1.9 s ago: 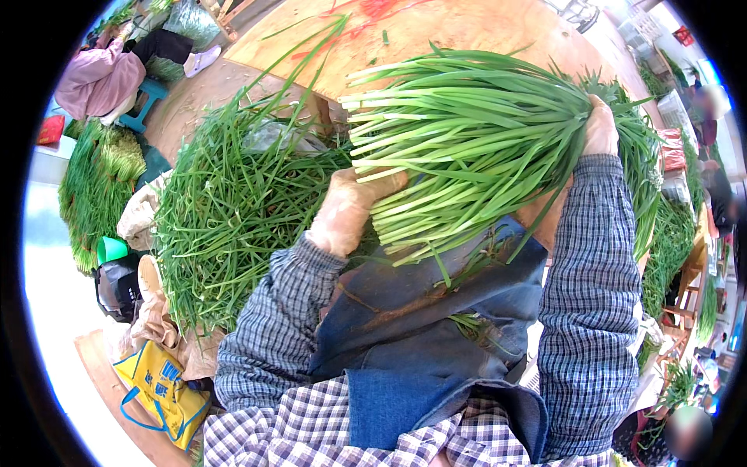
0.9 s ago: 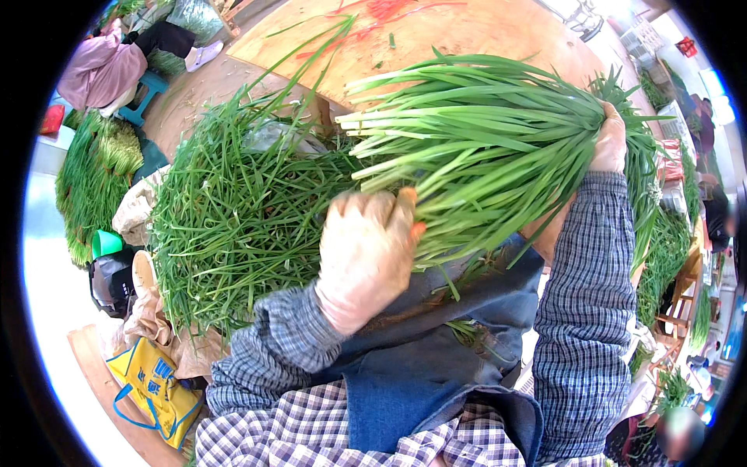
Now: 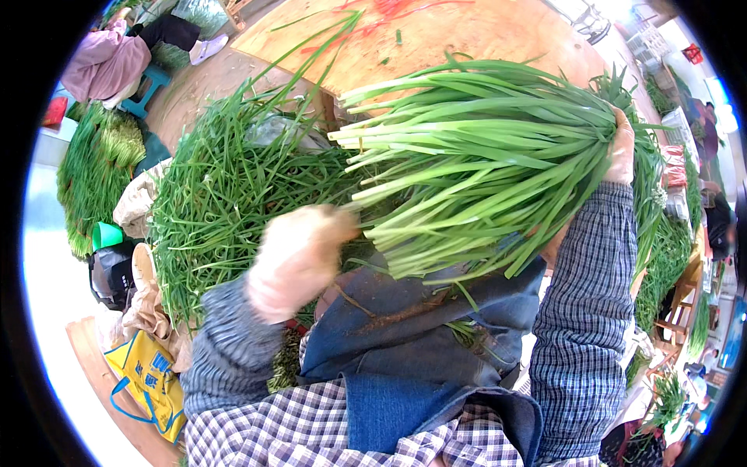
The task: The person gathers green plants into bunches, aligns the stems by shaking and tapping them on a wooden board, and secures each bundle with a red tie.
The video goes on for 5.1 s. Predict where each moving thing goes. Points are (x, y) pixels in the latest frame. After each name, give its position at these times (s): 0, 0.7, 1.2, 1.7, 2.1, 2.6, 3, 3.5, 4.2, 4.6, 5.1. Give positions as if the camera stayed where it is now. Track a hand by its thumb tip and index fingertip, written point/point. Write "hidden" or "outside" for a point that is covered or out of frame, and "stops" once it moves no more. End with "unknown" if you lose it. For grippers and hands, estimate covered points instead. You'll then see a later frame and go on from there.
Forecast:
bunch of green garlic chives: (490, 158) (505, 152) (499, 153) (498, 152) (471, 146) (458, 131) (454, 134) (454, 131) (483, 135) (479, 135) (467, 131)
left hand: (328, 233)/(340, 226) (360, 191)/(369, 185) (365, 109)/(346, 114) (380, 142)/(377, 106) (343, 195)/(339, 186) (438, 231)/(474, 190) (449, 282)/(465, 235) (410, 247)/(425, 243) (283, 260)/(286, 227) (435, 270)/(430, 251) (365, 233)/(385, 220)
right hand: (608, 104)/(595, 96) (625, 121)/(604, 109) (613, 105)/(596, 95) (603, 95)/(588, 91) (582, 93)/(579, 96) (567, 94)/(563, 88) (564, 104)/(560, 107) (559, 96)/(556, 101) (591, 112)/(588, 103) (598, 112)/(598, 103) (587, 105)/(586, 96)

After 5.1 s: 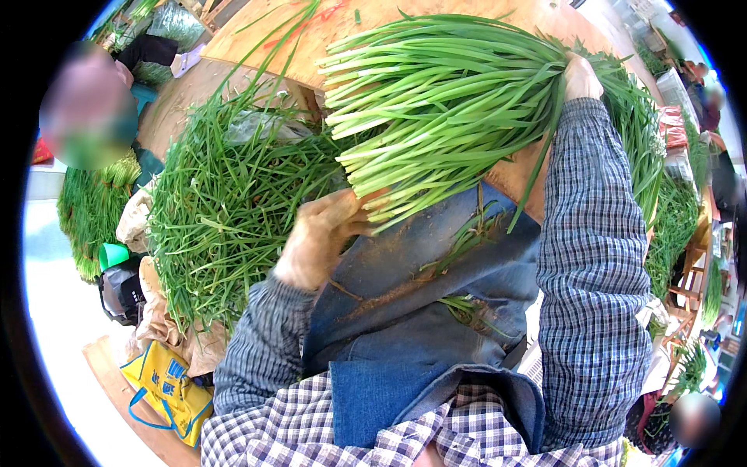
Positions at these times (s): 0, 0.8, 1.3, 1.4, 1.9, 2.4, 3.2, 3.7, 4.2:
bunch of green garlic chives: (449, 103) (461, 105) (463, 106) (462, 106) (458, 108) (459, 103) (462, 104) stops
left hand: (346, 200)/(368, 189) (367, 202)/(402, 178) (408, 191)/(418, 170) (422, 197)/(424, 168) (233, 271)/(244, 265) (411, 215)/(416, 197) (249, 237)/(238, 234) (412, 246)/(425, 200) (409, 194)/(386, 186)
right hand: (564, 60)/(563, 53) (573, 65)/(569, 55) (577, 66)/(572, 55) (577, 65)/(573, 53) (568, 67)/(574, 58) (574, 53)/(562, 53) (573, 48)/(565, 54) (580, 57)/(569, 53) (568, 65)/(573, 53)

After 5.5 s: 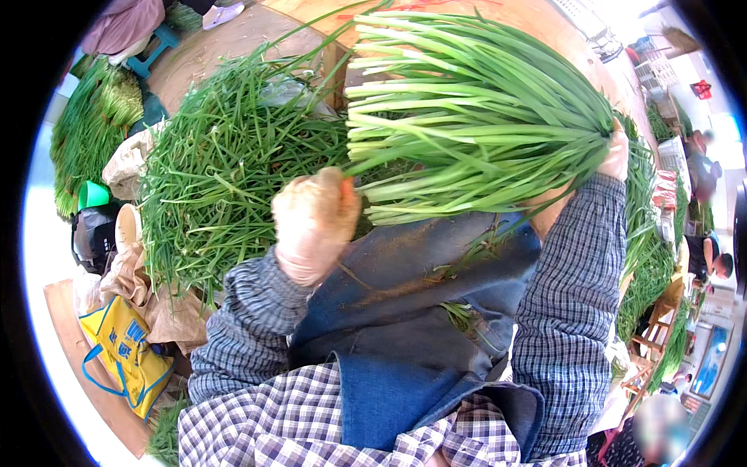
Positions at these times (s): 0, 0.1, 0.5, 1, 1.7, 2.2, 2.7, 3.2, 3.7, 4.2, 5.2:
bunch of green garlic chives: (484, 119) (490, 115) (506, 121) (507, 124) (497, 139) (501, 131) (502, 136) (509, 158) (520, 182) (536, 211) (506, 160)
left hand: (335, 180)/(333, 181) (265, 181)/(263, 185) (348, 190)/(354, 170) (412, 173)/(416, 155) (257, 214)/(266, 207) (391, 186)/(403, 175) (414, 173)/(424, 167) (288, 227)/(310, 231) (323, 123)/(334, 113) (438, 153)/(435, 150) (427, 173)/(438, 183)
right hand: (612, 121)/(594, 107) (610, 119)/(593, 106) (617, 134)/(610, 121) (613, 128)/(601, 116) (610, 129)/(596, 119) (615, 135)/(602, 123) (610, 129)/(595, 115) (613, 126)/(600, 116) (632, 128)/(625, 132) (653, 146)/(640, 151) (682, 178)/(672, 160)

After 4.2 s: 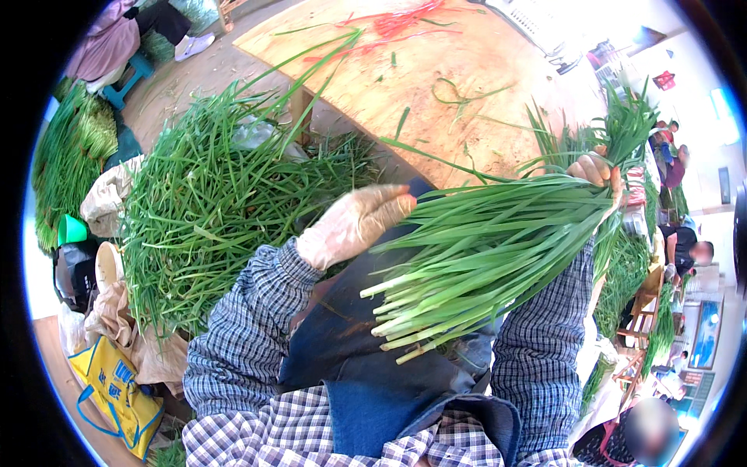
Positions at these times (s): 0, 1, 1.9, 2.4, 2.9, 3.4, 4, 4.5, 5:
bunch of green garlic chives: (504, 243) (474, 201) (489, 218) (494, 208) (493, 217) (467, 209) (461, 173) (463, 208) (465, 207)
chive stalk with white flower: hidden hidden hidden hidden hidden (489, 34) (500, 38) (480, 30) (469, 32)
left hand: (410, 204)/(406, 195) (400, 226)/(410, 226) (472, 268)/(443, 253) (475, 287)/(460, 265) (395, 213)/(411, 218) (517, 156)/(542, 142) (507, 285)/(534, 270) (454, 199)/(525, 198) (491, 262)/(519, 244)
right hand: (619, 170)/(606, 176) (647, 204)/(637, 185) (494, 292)/(467, 264) (462, 298)/(444, 274) (462, 327)/(456, 297) (426, 324)/(428, 296) (419, 323)/(422, 292) (437, 344)/(444, 317) (443, 351)/(448, 329)

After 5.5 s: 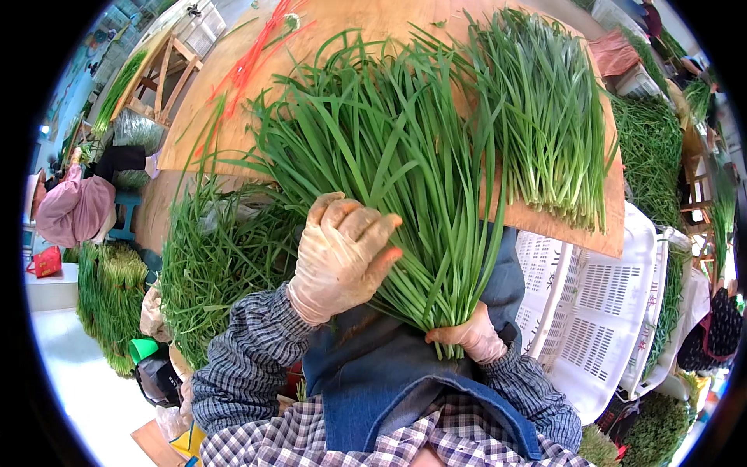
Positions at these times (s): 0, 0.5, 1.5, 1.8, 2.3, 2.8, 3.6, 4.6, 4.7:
bunch of green garlic chives: (397, 175) (395, 179) (407, 177) (415, 175) (406, 179) (411, 182) (394, 187) stops
chive stalk with white flower: (292, 23) (294, 22) (282, 36) (278, 33) (228, 15) (231, 44) hidden hidden hidden
left hand: (394, 252)/(400, 213) (441, 176)/(448, 134) (279, 87)/(283, 93) (307, 61)/(311, 72) (264, 53)/(283, 44) (265, 77)/(285, 81) (145, 305)/(145, 309) (331, 206)/(318, 174) (336, 217)/(329, 190)
right hand: (430, 340)/(432, 307) (424, 339)/(428, 305) (443, 336)/(447, 306) (442, 336)/(447, 309) (437, 340)/(443, 304) (441, 336)/(445, 310) (438, 330)/(439, 306) (427, 340)/(434, 312) (427, 341)/(434, 313)

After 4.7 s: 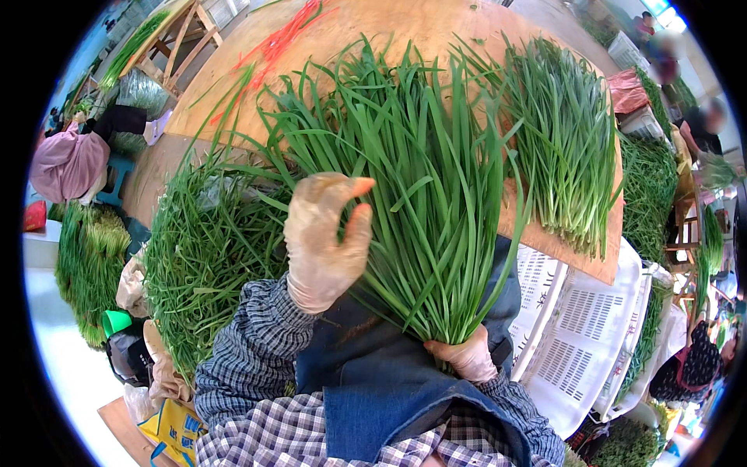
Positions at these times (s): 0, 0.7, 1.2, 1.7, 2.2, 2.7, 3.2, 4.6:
bunch of green garlic chives: (414, 189) (414, 193) (411, 190) (414, 193) (407, 194) (405, 195) (407, 191) (473, 128)
left hand: (366, 210)/(366, 181) (308, 142)/(313, 127) (364, 206)/(378, 173) (341, 176)/(341, 153) (344, 89)/(341, 77) (329, 101)/(343, 89) (350, 103)/(354, 99) (357, 125)/(353, 81)
right hand: (427, 346)/(436, 319) (427, 344)/(436, 319) (429, 344)/(436, 319) (430, 347)/(440, 317) (429, 346)/(441, 319) (428, 347)/(436, 322) (427, 344)/(437, 317) (510, 335)/(522, 283)

